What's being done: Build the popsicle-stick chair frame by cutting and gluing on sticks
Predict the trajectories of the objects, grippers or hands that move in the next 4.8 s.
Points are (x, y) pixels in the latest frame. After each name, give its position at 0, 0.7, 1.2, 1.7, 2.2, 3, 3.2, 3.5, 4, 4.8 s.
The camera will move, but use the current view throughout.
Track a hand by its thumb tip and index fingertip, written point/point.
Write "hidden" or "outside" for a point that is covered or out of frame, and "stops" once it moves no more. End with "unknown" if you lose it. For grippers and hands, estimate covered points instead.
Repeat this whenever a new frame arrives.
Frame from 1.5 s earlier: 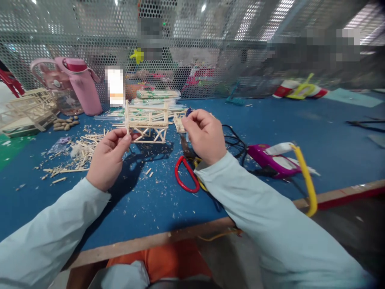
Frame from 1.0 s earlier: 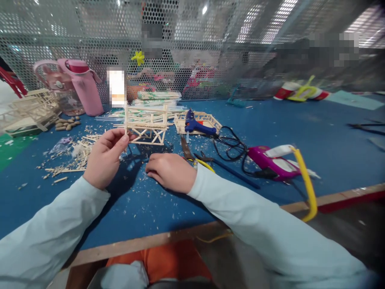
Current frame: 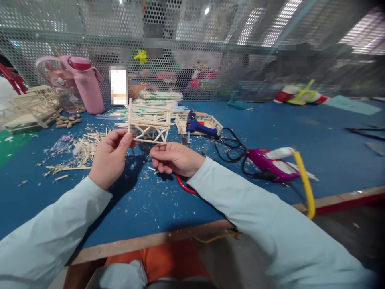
wooden stick chair frame: (150, 124) (149, 124) (148, 122) (146, 121) (142, 121) (138, 130) stops
short wooden stick piece: (152, 169) (151, 169) (151, 160) (157, 146) (150, 110) (146, 126) (136, 132) (135, 140) stops
left hand: (135, 131)/(134, 134) (134, 129)/(134, 133) (135, 135)/(133, 132) (132, 132)/(132, 141) (124, 129)/(119, 139) (134, 144)/(138, 141) (137, 145)/(141, 143) (140, 146)/(144, 144) (144, 144)/(145, 145) (144, 146)/(147, 146)
right hand: (148, 154)/(152, 157) (153, 163)/(153, 166) (152, 161)/(146, 159) (161, 142)/(157, 140) (150, 111)/(150, 113) (150, 127)/(149, 126) (146, 133)/(141, 133) (143, 138)/(139, 134) (144, 142)/(139, 135) (146, 142)/(144, 135)

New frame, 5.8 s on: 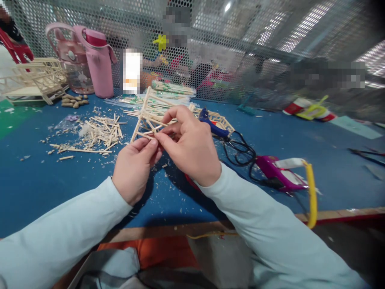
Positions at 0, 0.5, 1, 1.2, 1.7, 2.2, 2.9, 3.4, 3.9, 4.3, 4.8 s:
wooden stick chair frame: (155, 120) (155, 120) (155, 119) (154, 119) (155, 121) (158, 121) (162, 119) (164, 137) (161, 134) stops
scissors with red and yellow handles: (191, 178) (191, 178) (191, 178) (191, 178) (191, 178) (191, 178) (191, 178) (191, 178) (191, 178) (191, 178) (202, 160)
short wooden stick piece: (155, 132) (156, 132) (156, 133) (156, 133) (178, 122) (177, 123) (156, 141) (191, 132) (182, 169) (172, 209) (161, 203)
left hand: (165, 137)/(163, 139) (163, 137)/(163, 140) (167, 140)/(164, 138) (165, 139)/(162, 138) (160, 138)/(159, 139) (159, 138)/(157, 136) (148, 141)/(153, 139) (132, 155)/(140, 157) (134, 143)/(137, 143) (179, 210)/(169, 231) (165, 205)/(159, 212)
right hand: (160, 134)/(159, 124) (162, 135)/(159, 125) (162, 134)/(158, 122) (161, 134)/(158, 123) (180, 125)/(177, 118) (178, 129)/(173, 125) (162, 142)/(156, 144) (189, 137)/(188, 136) (229, 128)/(219, 129) (175, 214)/(161, 211) (199, 174)/(205, 159)

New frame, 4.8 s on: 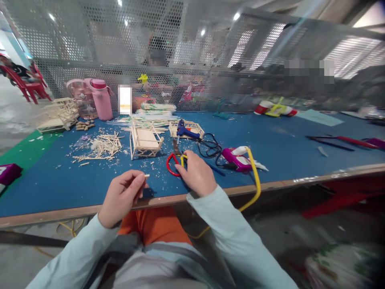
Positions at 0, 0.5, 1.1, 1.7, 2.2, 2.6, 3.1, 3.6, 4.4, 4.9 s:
scissors with red and yellow handles: (178, 156) (179, 157) (167, 162) (154, 170) (153, 174) (153, 175) (151, 175) (151, 175) (164, 158) (161, 138)
short wooden stick piece: (146, 176) (128, 174) (142, 172) (143, 161) (144, 158) (144, 159) (143, 160) (144, 162) (147, 165) (145, 145)
left hand: (147, 174)/(146, 183) (127, 171)/(126, 176) (146, 171)/(141, 169) (145, 160)/(141, 157) (143, 157)/(136, 157) (144, 164)/(137, 162) (144, 157)/(135, 160) (143, 158)/(135, 159) (143, 167)/(139, 160) (144, 145)/(142, 161)
right hand: (177, 165)/(181, 155) (180, 162)/(186, 148) (151, 173)/(156, 158) (147, 180)/(143, 171) (153, 186)/(140, 173) (155, 193)/(139, 173) (152, 198)/(137, 172) (160, 200)/(137, 175) (146, 162)/(152, 154) (143, 143)/(150, 134)

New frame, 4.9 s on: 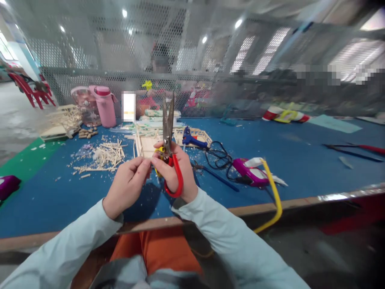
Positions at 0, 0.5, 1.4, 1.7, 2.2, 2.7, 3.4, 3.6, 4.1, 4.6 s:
scissors with red and yellow handles: (168, 153) (156, 169) (153, 170) (152, 168) (153, 169) (153, 167) (158, 174) (156, 171) stops
short wooden stick piece: (150, 160) (141, 146) (146, 155) (145, 153) (145, 155) (144, 155) (144, 158) hidden hidden hidden
left hand: (148, 160)/(146, 178) (138, 143)/(138, 159) (143, 152)/(143, 168) (144, 154)/(144, 169) (143, 154)/(143, 170) (144, 155)/(144, 162) (140, 155)/(146, 165) (143, 155)/(145, 169) (146, 151)/(145, 166) (146, 153)/(140, 168)
right hand: (148, 159)/(155, 147) (151, 177)/(144, 168) (155, 174)/(136, 164) (154, 177)/(135, 162) (151, 172)/(137, 168) (149, 169)/(137, 164) (153, 181)/(143, 172) (155, 179)/(144, 165) stops

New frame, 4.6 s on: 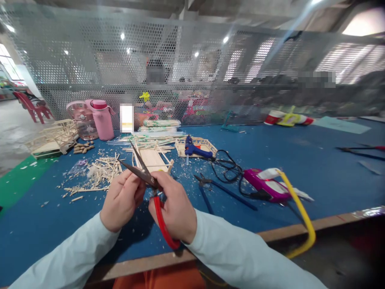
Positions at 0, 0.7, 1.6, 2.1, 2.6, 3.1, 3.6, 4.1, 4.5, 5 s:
scissors with red and yellow handles: (155, 189) (158, 188) (154, 191) (162, 184) (157, 187) (154, 188) (153, 189) (194, 187) (206, 187) (213, 186)
short wooden stick piece: hidden hidden hidden (144, 173) (141, 171) (142, 170) (141, 170) (140, 172) (163, 194) (161, 196)
left hand: (144, 170)/(137, 189) (144, 172)/(136, 183) (137, 179)/(142, 195) (142, 172)/(140, 194) (140, 166)/(140, 187) (141, 169)/(141, 190) (140, 170)/(141, 188) (137, 173)/(139, 190) (161, 197)/(151, 211) (161, 196)/(152, 208)
right hand: (154, 201)/(143, 181) (157, 200)/(147, 190) (153, 202)/(143, 184) (158, 192)/(149, 187) (135, 206)/(140, 183) (137, 211)/(137, 183) (137, 210)/(138, 185) (177, 194)/(187, 179) (215, 197)/(209, 187) (162, 194)/(161, 198)

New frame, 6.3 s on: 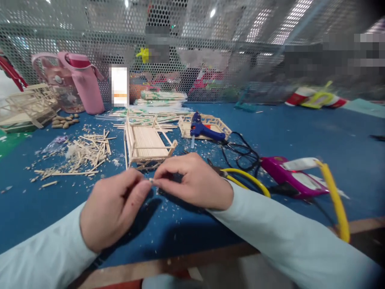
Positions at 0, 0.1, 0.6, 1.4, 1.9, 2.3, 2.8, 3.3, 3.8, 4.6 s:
wooden stick chair frame: (149, 143) (149, 143) (149, 144) (159, 144) (156, 140) (154, 141) (153, 139) (153, 144) (151, 149) (150, 150)
short wooden stick piece: (152, 181) (157, 168) (175, 141) (186, 127) (175, 148) (156, 167) (172, 141) (160, 164) (151, 166) (150, 168)
left hand: (147, 177)/(141, 191) (130, 165)/(124, 173) (135, 165)/(133, 167) (143, 161)/(144, 160) (132, 153)/(137, 173) (138, 164)/(141, 167) (125, 170)/(109, 164) (136, 156)/(147, 158) (148, 167)/(155, 167) (157, 175)/(158, 177)
right hand: (155, 181)/(156, 185) (159, 168)/(161, 173) (174, 144)/(174, 146) (184, 128)/(185, 134) (178, 146)/(174, 152) (157, 167)/(156, 174) (170, 140)/(170, 141) (165, 163)/(162, 164) (154, 166)/(153, 174) (154, 169)/(155, 174)

